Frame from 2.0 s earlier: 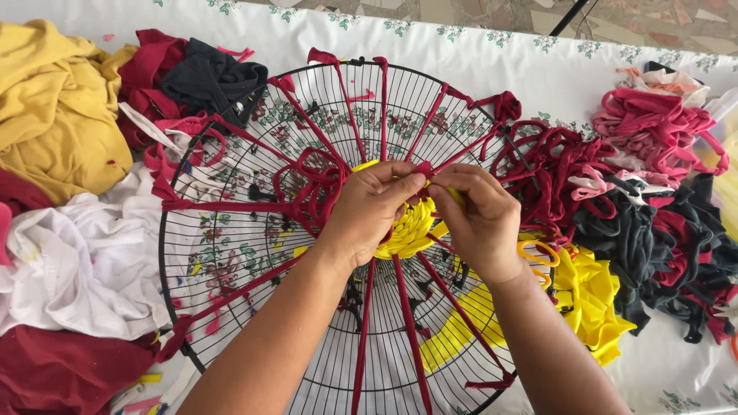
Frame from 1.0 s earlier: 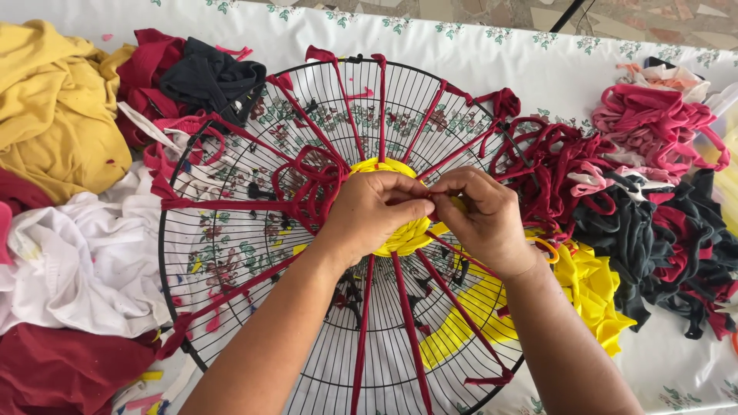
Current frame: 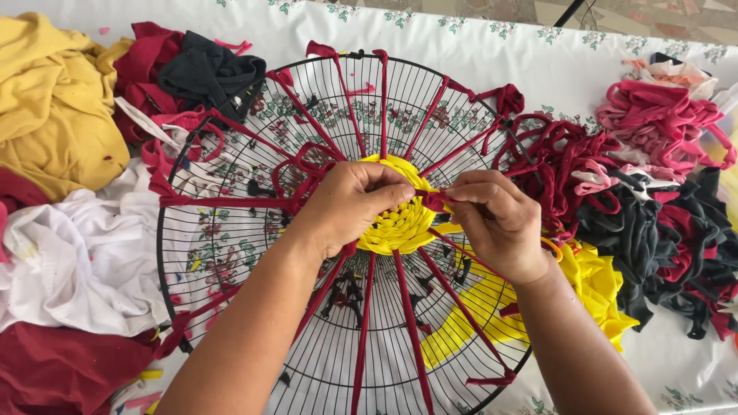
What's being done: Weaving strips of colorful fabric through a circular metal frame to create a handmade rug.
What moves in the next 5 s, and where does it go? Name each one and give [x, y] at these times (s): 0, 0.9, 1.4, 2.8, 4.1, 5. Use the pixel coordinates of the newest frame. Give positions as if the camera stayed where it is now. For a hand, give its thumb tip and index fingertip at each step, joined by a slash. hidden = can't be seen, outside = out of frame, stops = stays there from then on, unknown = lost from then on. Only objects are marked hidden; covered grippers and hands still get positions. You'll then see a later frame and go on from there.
long dark red fabric strip: [309, 176] [311, 183] [314, 183] [308, 183] [335, 239] [392, 198]
yellow fabric strip: [445, 207] [450, 203] [451, 212] [416, 204] [440, 219] [467, 193]
left hand: [408, 196]/[412, 191] [419, 199]/[427, 196] [426, 191]/[434, 186] [411, 208]/[414, 211] [357, 203]/[339, 183] [353, 232]/[362, 215]
right hand: [450, 194]/[450, 192] [447, 209]/[444, 207] [462, 181]/[445, 190] [423, 198]/[417, 199] [451, 212]/[448, 209] [501, 139]/[499, 131]

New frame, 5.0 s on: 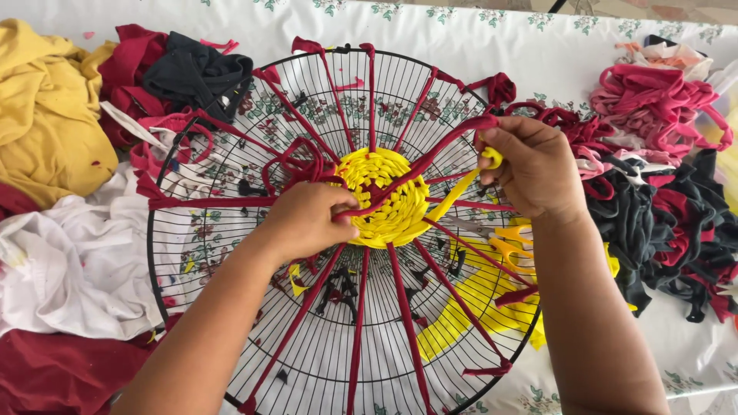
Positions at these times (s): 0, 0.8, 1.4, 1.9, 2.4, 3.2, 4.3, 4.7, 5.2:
long dark red fabric strip: [386, 194] [404, 183] [380, 219] [483, 102] [495, 138] [446, 196] [445, 154] [457, 128] [428, 99]
yellow fabric strip: [461, 187] [458, 176] [455, 183] [444, 185] [469, 179] hidden hidden [441, 136] [412, 123]
left hand: [348, 230]/[357, 212] [402, 223]/[395, 154] [326, 221]/[328, 216] [489, 97]/[494, 81] [438, 219]/[430, 150] [431, 217]/[425, 194] [439, 139]/[442, 128] [453, 161]/[440, 113] [419, 63]/[419, 69]
right hand: [493, 130]/[492, 123] [506, 116]/[508, 110] [494, 123]/[497, 116] [477, 119]/[464, 131] [514, 118]/[527, 119] [453, 199]/[449, 189] [457, 167]/[452, 127] [448, 119]/[456, 102] [432, 154]/[440, 135]

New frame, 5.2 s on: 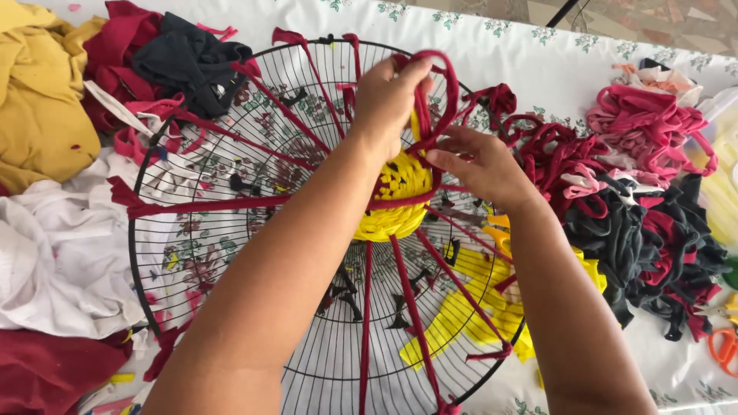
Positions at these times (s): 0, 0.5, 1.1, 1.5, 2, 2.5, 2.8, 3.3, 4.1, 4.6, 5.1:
long dark red fabric strip: [431, 101] [321, 51] [339, 46] [318, 88] [364, 147] [390, 81] [406, 98] [426, 100] [424, 118] [427, 80] [423, 131]
yellow fabric strip: [414, 124] [369, 119] [382, 128] [379, 164] [393, 166] [417, 135] [411, 154] [413, 159] [416, 154] [423, 172] [422, 176]
left hand: [425, 64]/[425, 70] outside outside outside [336, 150]/[332, 147] [388, 84]/[390, 85] [405, 101]/[397, 106] [436, 92]/[414, 121] [360, 40]/[384, 70] [445, 127]/[443, 47] [377, 115]/[367, 85]
right hand: [432, 158]/[440, 138] [437, 165]/[426, 160] [442, 143]/[441, 137] [425, 136]/[426, 105] [414, 177]/[404, 166] [431, 169]/[428, 155] [426, 146]/[422, 139] [455, 51]/[407, 96] [453, 103]/[449, 99] [449, 87]/[437, 99] [447, 105]/[463, 90]

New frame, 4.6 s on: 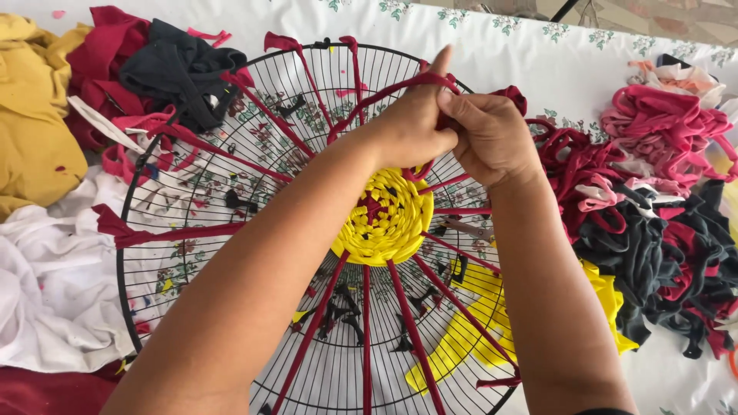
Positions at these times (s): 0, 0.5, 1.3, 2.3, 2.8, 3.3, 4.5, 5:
long dark red fabric strip: [427, 86] [424, 137] [397, 130] [312, 104] [363, 115] [296, 189] [263, 170] [320, 162]
yellow fabric strip: [424, 190] [423, 189] [425, 203] [399, 170] [373, 166] stops
left hand: [447, 136]/[444, 50] [374, 122]/[363, 89] [377, 131]/[375, 123] [320, 117]/[314, 94] [364, 89]/[366, 87] [324, 150]/[312, 124] [336, 161]/[339, 162] [320, 164]/[322, 153]
right hand: [452, 95]/[438, 107] [449, 110]/[466, 94] [403, 123]/[397, 108] [405, 125]/[408, 119] [406, 129]/[408, 105] [414, 170]/[418, 162] [428, 185]/[432, 184] [392, 173]/[397, 169]

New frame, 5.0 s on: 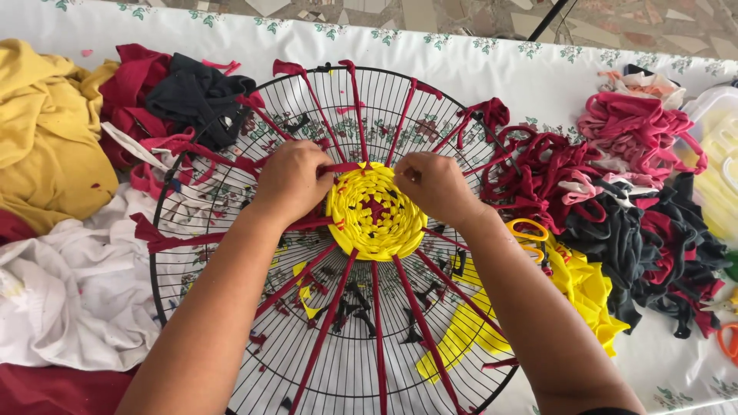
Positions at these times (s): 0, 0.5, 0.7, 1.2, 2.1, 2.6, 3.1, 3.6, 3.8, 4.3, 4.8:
long dark red fabric strip: [329, 173] [321, 168] [330, 163] [322, 152] [365, 121] [337, 137] [336, 148] [315, 145] [313, 147] [297, 140] [274, 218]
left hand: [330, 175]/[330, 165] [314, 184]/[309, 181] [316, 166]/[320, 157] [323, 130]/[325, 119] [345, 130]/[343, 128] [331, 145]/[339, 129] [337, 158]/[335, 135] [312, 135]/[308, 134] [312, 138]/[309, 133] [286, 135]/[289, 122] [304, 203]/[311, 205]
right hand: [395, 181]/[399, 177] [352, 164]/[344, 159] [358, 163]/[350, 157] [317, 196]/[294, 180] [382, 112]/[382, 101] [346, 139]/[353, 134] [354, 137]/[337, 126] [342, 187]/[333, 181] [349, 132]/[337, 109] [338, 139]/[342, 145] [355, 151]/[348, 140]

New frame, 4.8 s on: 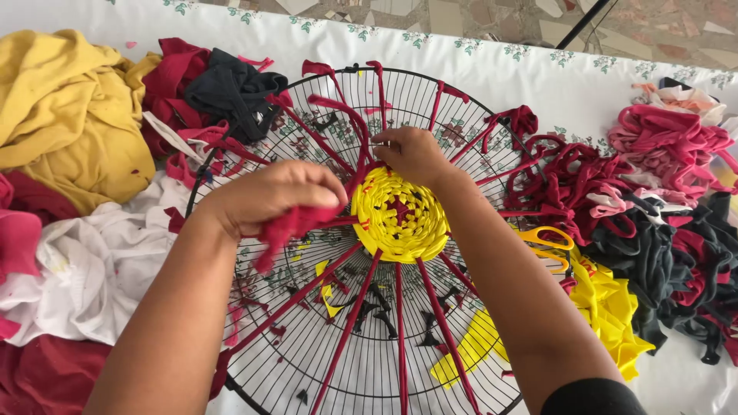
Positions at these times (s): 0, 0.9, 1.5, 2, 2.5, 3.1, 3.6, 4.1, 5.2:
long dark red fabric strip: [302, 217] [318, 215] [326, 226] [318, 232] [315, 228] [347, 183] [336, 159] [338, 176] [345, 181]
left hand: [332, 203]/[338, 206] [339, 189]/[338, 200] [348, 184]/[347, 186] [342, 191]/[344, 195] [340, 190]/[343, 190] [337, 175]/[338, 174] [330, 191]/[321, 187] [328, 172]/[333, 174] [337, 176]/[336, 189]
right hand: [380, 154]/[373, 142] [393, 164]/[389, 156] [389, 165]/[381, 159] [348, 234]/[339, 225] [350, 229]/[326, 204] [385, 164]/[372, 158] [331, 174]/[320, 170] [336, 206]/[315, 170] [315, 231]/[306, 221]

